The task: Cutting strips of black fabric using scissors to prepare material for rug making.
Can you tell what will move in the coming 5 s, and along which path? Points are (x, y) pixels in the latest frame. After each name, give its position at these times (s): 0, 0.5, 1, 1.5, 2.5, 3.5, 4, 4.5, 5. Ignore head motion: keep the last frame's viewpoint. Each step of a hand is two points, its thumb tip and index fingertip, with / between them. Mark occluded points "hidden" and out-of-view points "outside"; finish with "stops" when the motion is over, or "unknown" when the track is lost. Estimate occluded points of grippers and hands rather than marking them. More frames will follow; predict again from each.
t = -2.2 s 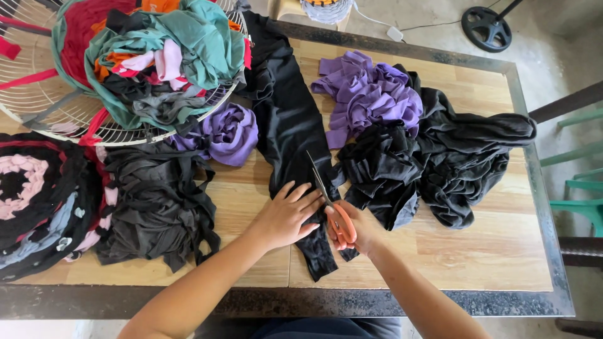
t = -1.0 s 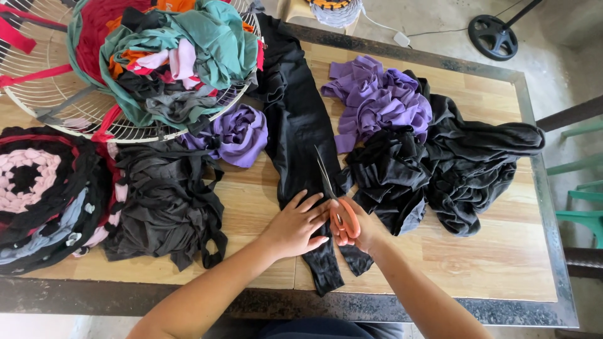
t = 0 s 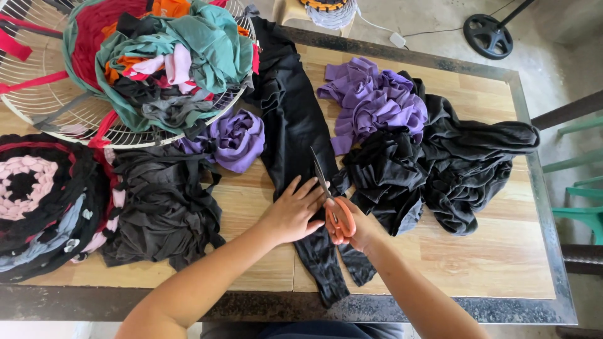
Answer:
orange-handled scissors: (332, 202) (335, 205) (332, 200) (333, 203) (333, 199) (335, 197) (333, 192) (334, 190) (336, 195)
long black fabric piece: (298, 155) (298, 161) (295, 162) (299, 164) (299, 166) (300, 168) (299, 164) (300, 165) (299, 158)
left hand: (324, 224)/(325, 194) (325, 241)/(326, 211) (327, 239)/(329, 207) (323, 226)/(323, 197) (323, 227)/(326, 203) (323, 235)/(328, 205) (319, 218)/(321, 191) (322, 226)/(326, 198) (318, 206)/(325, 180)
right hand: (331, 198)/(325, 209) (332, 200)/(327, 209) (329, 197)/(327, 208) (329, 198)/(326, 209) (327, 193)/(329, 206) (330, 191)/(330, 204) stops

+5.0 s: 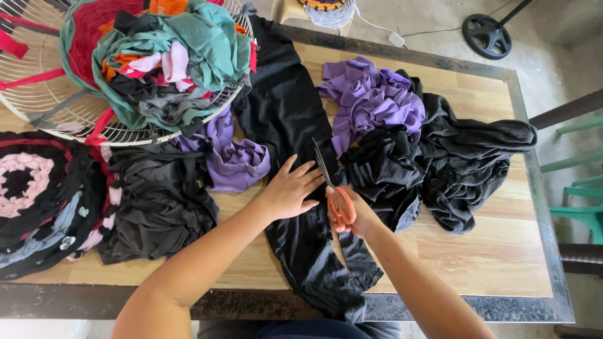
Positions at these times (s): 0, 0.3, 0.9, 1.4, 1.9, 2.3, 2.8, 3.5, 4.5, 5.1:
orange-handled scissors: (334, 192) (333, 191) (338, 197) (339, 200) (343, 200) (341, 200) (338, 200) (332, 192) (334, 186) (335, 196)
long black fabric piece: (297, 155) (298, 160) (303, 175) (297, 175) (300, 177) (302, 177) (297, 182) (296, 183) (291, 166) (292, 179)
left hand: (316, 203)/(322, 177) (317, 215)/(322, 191) (296, 159)/(302, 151) (288, 120)/(284, 117) (320, 92)/(316, 93) (318, 146)/(323, 128) (313, 180)/(323, 128) (314, 181)/(324, 127) (313, 210)/(323, 186) (314, 230)/(325, 205)
right hand: (330, 185)/(329, 199) (329, 185)/(331, 204) (333, 191)/(334, 206) (334, 195)/(335, 207) (337, 196)/(339, 208) (336, 196)/(338, 208) (331, 194)/(336, 207) (326, 188)/(329, 201) (331, 178)/(330, 198) (328, 190)/(330, 203)

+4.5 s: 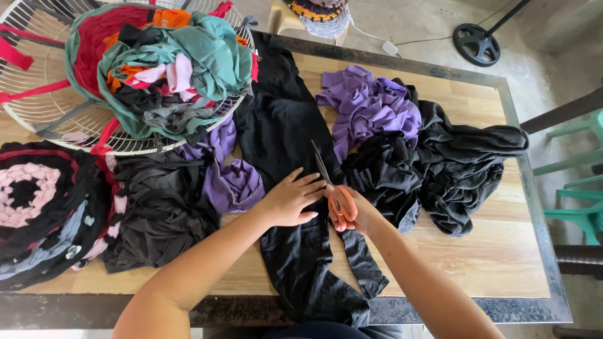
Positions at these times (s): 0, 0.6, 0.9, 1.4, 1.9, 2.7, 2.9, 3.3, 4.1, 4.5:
orange-handled scissors: (334, 192) (335, 201) (333, 200) (333, 199) (337, 215) (339, 216) (340, 216) (340, 216) (343, 217) (339, 212)
long black fabric piece: (291, 172) (293, 185) (291, 190) (293, 198) (293, 194) (289, 196) (291, 193) (288, 194) (297, 192) (291, 187)
left hand: (314, 216)/(324, 192) (315, 235)/(325, 210) (315, 243)/(326, 216) (313, 210)/(320, 190) (313, 219)/(316, 206) (300, 107)/(301, 104) (300, 98)/(300, 91) (290, 99)/(285, 82) (319, 148)/(312, 147) (317, 230)/(327, 211)
right hand: (331, 184)/(331, 203) (329, 195)/(331, 208) (326, 192)/(332, 210) (328, 192)/(330, 208) (330, 211)/(335, 223) (330, 210)/(336, 224) (331, 211)/(334, 223) (331, 213)/(335, 226) (336, 212)/(333, 223) (337, 206)/(343, 226)

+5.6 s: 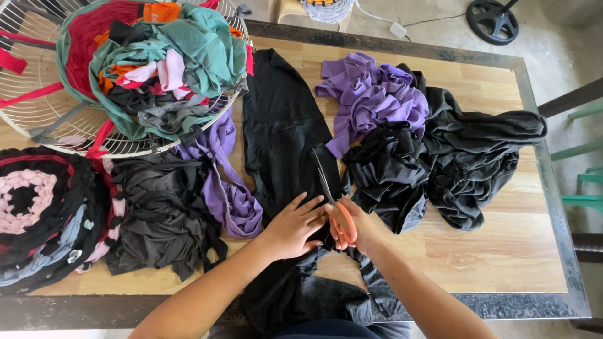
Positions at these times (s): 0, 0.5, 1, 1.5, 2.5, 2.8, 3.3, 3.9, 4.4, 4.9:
long black fabric piece: (292, 191) (287, 189) (292, 190) (294, 203) (295, 208) (296, 216) (300, 219) (298, 221) stops
left hand: (318, 245)/(328, 216) (315, 226)/(322, 199) (319, 237)/(325, 211) (316, 211)/(321, 184) (319, 229)/(322, 203) (306, 200)/(316, 179) (311, 228)/(324, 207) (311, 233)/(322, 210) (312, 234)/(321, 211) (313, 235)/(323, 215)

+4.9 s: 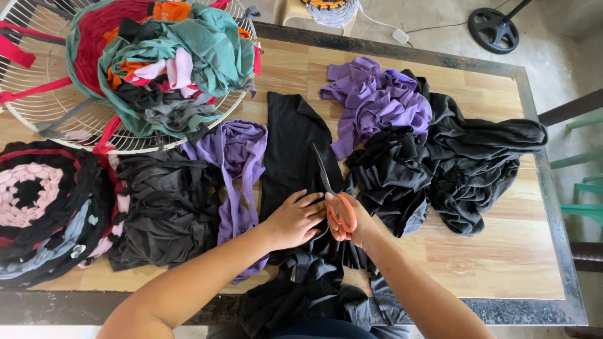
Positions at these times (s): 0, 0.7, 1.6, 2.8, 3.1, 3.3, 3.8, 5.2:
orange-handled scissors: (334, 200) (333, 200) (333, 207) (332, 187) (330, 185) (330, 183) (330, 172) (378, 168)
long black fabric piece: (301, 221) (300, 222) (301, 224) (303, 238) (303, 241) (302, 243) (306, 245) (300, 203)
left hand: (314, 233)/(325, 213) (316, 223)/(324, 197) (302, 153)/(306, 148) (312, 215)/(322, 195) (313, 219)/(323, 198) (313, 224)/(326, 202) (315, 227)/(327, 205) (373, 267)/(364, 215)
right hand: (329, 192)/(328, 208) (329, 194)/(334, 217) (326, 202)/(332, 215) (325, 180)/(326, 199) (326, 178)/(328, 202) (324, 176)/(328, 194) (323, 164)/(322, 181) (376, 171)/(367, 167)

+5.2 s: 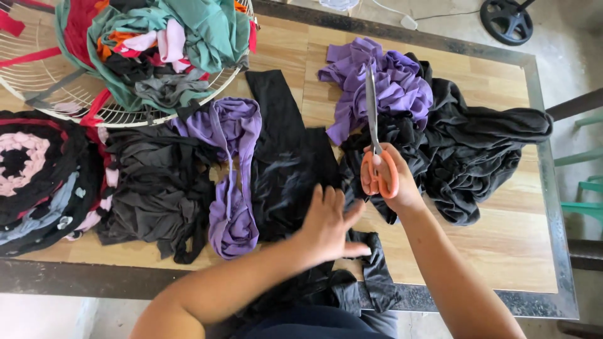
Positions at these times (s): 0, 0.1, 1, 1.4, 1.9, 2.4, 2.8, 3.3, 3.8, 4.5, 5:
orange-handled scissors: (377, 153) (372, 155) (366, 175) (376, 187) (370, 190) (359, 212) (359, 206) (363, 209) (366, 225) stops
long black fabric piece: (292, 184) (292, 188) (300, 202) (305, 181) (308, 171) (293, 177) (302, 156) (297, 145) (295, 128) (292, 115) (290, 114)
left hand: (366, 253)/(360, 201) (374, 272)/(375, 219) (333, 167)/(333, 145) (402, 131)/(396, 103) (334, 226)/(329, 195) (304, 130)/(303, 113) (321, 177)/(317, 149) (324, 191)/(319, 164) (332, 205)/(325, 167) (320, 183)/(312, 161) (321, 181)/(317, 159)
right hand: (374, 155)/(366, 151) (371, 156)/(362, 154) (370, 177)/(355, 171) (376, 196)/(359, 179) (372, 185)/(360, 194) (360, 209)/(350, 215) (363, 204)/(350, 211) (362, 207)/(353, 213) (361, 225)/(359, 229) (359, 240)/(361, 233) (361, 237)/(362, 231)

